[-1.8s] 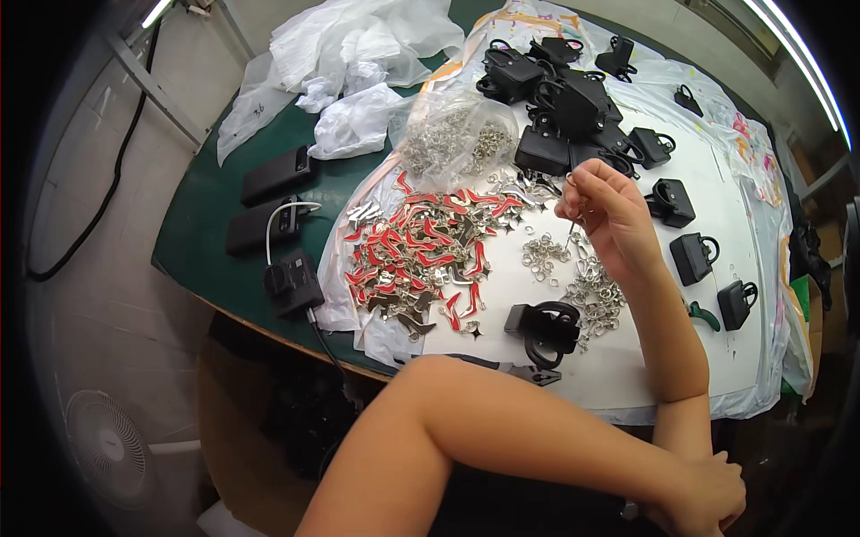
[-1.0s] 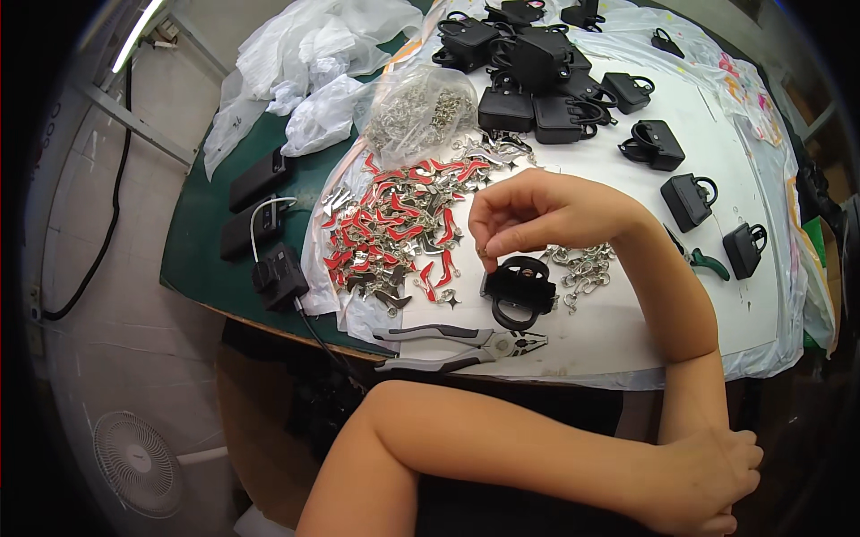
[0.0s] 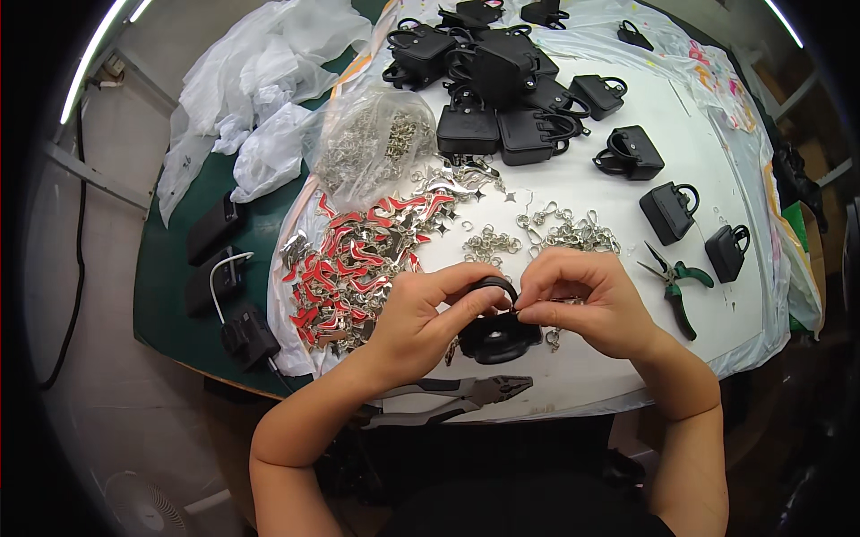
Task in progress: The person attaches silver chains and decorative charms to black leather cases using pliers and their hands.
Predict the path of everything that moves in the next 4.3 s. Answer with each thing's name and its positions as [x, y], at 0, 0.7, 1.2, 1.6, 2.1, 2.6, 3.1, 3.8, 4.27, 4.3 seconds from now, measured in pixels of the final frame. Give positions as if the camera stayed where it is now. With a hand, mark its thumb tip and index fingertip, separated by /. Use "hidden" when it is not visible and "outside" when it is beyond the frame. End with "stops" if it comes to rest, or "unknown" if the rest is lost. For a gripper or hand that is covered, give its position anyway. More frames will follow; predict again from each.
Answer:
black mini handbag case: [494, 329] [494, 338] [495, 346] [488, 356] [486, 321] [500, 321] [531, 349] [505, 368] stops
grey-handled combination pliers: [454, 395] [454, 395] [454, 395] [454, 395] [454, 395] [454, 396] [405, 402] [438, 404] [448, 400] [450, 399]
shoe charm with silver ring: [515, 310] [508, 310] [505, 314] [503, 325] [505, 322] [524, 354] [556, 382] [527, 407] [532, 405] [534, 405]
left hand: [489, 296]/[500, 284] [498, 324]/[494, 302] [497, 328]/[495, 305] [497, 339]/[490, 309] [488, 334]/[495, 310] [444, 437]/[432, 401] [403, 439]/[369, 414] [406, 437]/[386, 402] [403, 429]/[384, 396] [403, 427]/[385, 395]
right hand: [523, 315]/[524, 307] [516, 315]/[507, 297] [508, 324]/[512, 310] [507, 326]/[504, 318] [510, 329]/[520, 322] [535, 357]/[536, 341] [564, 385]/[568, 366] [545, 411]/[541, 395] stops

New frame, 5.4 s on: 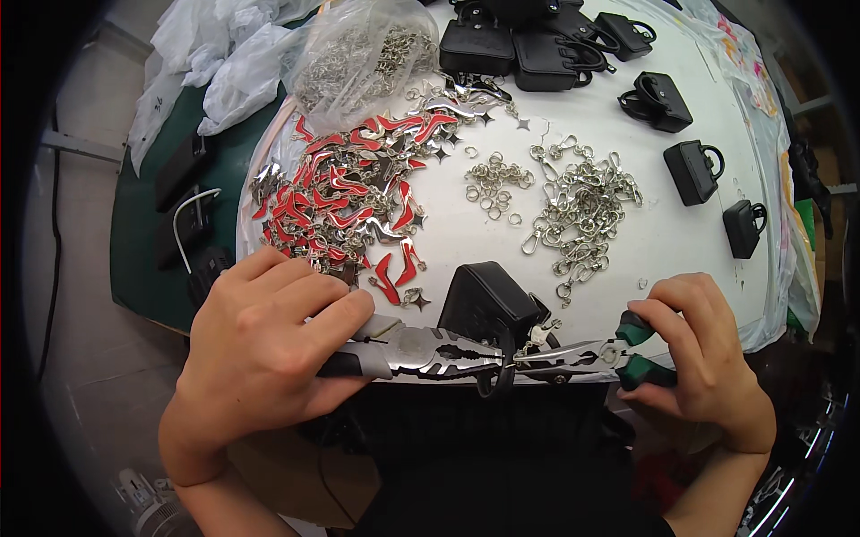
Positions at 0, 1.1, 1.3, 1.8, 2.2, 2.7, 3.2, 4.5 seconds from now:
black mini handbag case: [489, 315] [499, 322] [559, 300] [535, 347] [530, 380] [537, 430] [540, 431] [537, 468]
grey-handled combination pliers: [400, 349] [398, 348] [422, 362] [433, 346] stops
green-handled needle-nose pliers: [615, 354] [630, 356] [677, 344] [665, 317] [687, 259] stops
shoe charm with silver ring: [529, 348] [535, 347] [577, 329] [569, 325] [560, 320] [556, 361] [551, 385] [530, 417]
left hand: [350, 369]/[355, 311] [374, 372]/[359, 313] [421, 383]/[403, 341] [524, 394]/[562, 289] [479, 486]/[542, 324] [486, 504]/[547, 367] [501, 497]/[548, 387] outside/[509, 426]
right hand: [621, 389]/[641, 304] [627, 400]/[649, 320] [665, 396]/[698, 308] [670, 363]/[673, 298] [637, 310]/[653, 244] [559, 380]/[546, 363] [559, 410]/[535, 389] [544, 427]/[529, 420]

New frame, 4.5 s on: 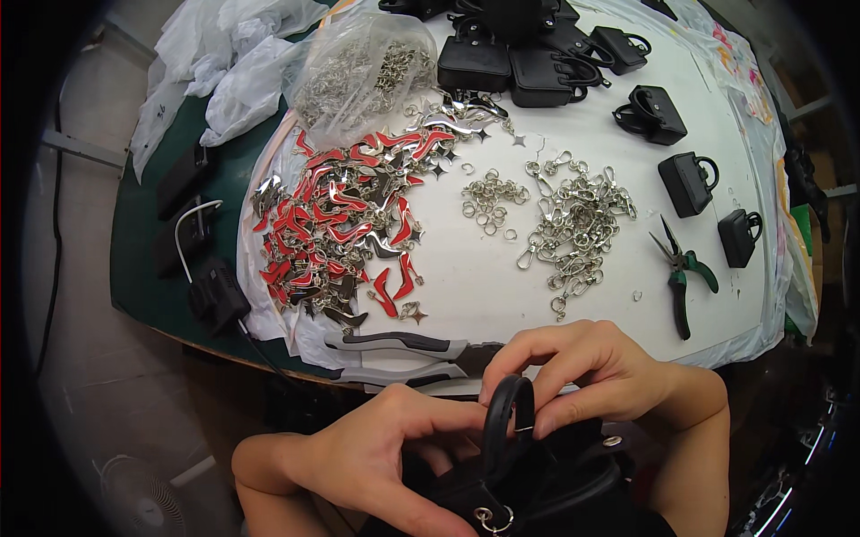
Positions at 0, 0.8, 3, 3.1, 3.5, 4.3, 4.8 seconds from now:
black mini handbag case: [531, 477] [518, 474] [417, 375] [415, 377] [411, 368] hidden hidden
shoe charm with silver ring: [523, 427] [509, 409] [477, 349] [475, 351] [474, 348] hidden hidden
left hand: outside/[503, 436] outside/[494, 426] [426, 405]/[414, 354] [423, 402]/[412, 363] [411, 382]/[413, 389] [334, 501]/[353, 466] [506, 413]/[483, 400]

